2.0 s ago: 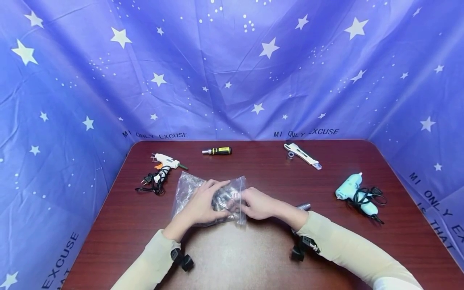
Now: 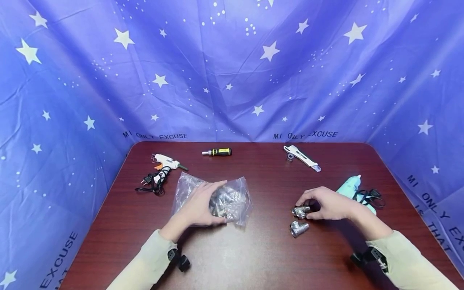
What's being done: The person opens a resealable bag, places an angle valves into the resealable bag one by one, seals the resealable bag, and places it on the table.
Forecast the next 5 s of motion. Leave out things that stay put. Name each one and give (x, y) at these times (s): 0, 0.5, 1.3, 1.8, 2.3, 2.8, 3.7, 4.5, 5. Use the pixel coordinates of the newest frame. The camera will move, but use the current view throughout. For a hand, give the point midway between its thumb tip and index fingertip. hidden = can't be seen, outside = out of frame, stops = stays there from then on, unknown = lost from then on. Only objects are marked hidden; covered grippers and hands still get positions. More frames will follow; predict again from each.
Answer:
chrome angle valve: (301, 212) (291, 202) (244, 200) (236, 204) (230, 204) (229, 205) hidden hidden hidden
chrome angle valve: (299, 229) (299, 229) (299, 229) (299, 229) (299, 229) (299, 229) (299, 229) (299, 228) (286, 206)
right hand: (305, 214) (294, 205) (248, 204) (240, 208) (233, 206) (236, 207) (274, 204) (301, 232) (288, 209)

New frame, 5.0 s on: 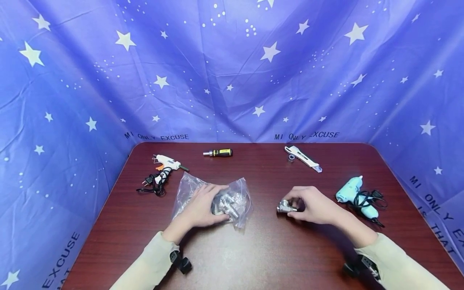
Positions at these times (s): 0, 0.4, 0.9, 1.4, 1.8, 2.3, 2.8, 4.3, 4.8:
clear resealable plastic bag: (213, 202) (213, 202) (212, 202) (212, 202) (212, 202) (212, 203) (214, 202) (239, 191) (250, 182)
chrome angle valve: (287, 207) (262, 192) (243, 196) (238, 195) (236, 196) (234, 198) hidden hidden hidden
left hand: (232, 202) (232, 202) (232, 202) (232, 202) (232, 202) (233, 201) (239, 191) (231, 156) (225, 154)
right hand: (289, 210) (265, 195) (249, 199) (246, 199) (240, 199) (244, 203) (254, 204) (279, 186) (292, 162)

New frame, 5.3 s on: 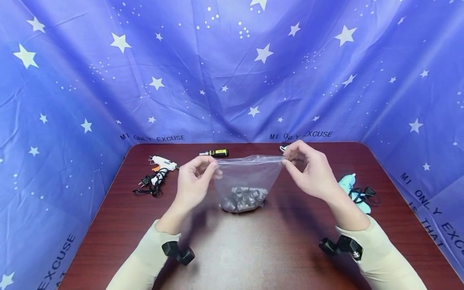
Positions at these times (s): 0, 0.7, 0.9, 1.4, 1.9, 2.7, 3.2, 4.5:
left hand: (221, 164) (230, 170) (232, 170) (235, 172) (234, 168) stops
right hand: (288, 159) (237, 169) (239, 170) (240, 171) (243, 168) (253, 167) (258, 166) (271, 166)

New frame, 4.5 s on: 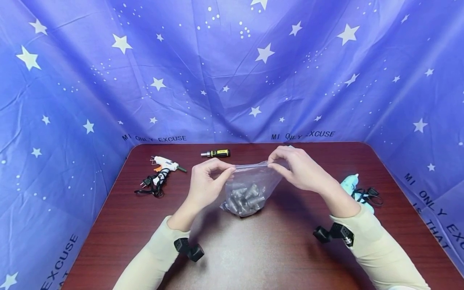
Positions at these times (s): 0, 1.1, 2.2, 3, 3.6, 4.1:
left hand: (238, 169) (239, 170) (234, 168) (239, 185) (237, 188) (238, 184)
right hand: (273, 166) (280, 166) (291, 165) (271, 170) (261, 199) (267, 193)

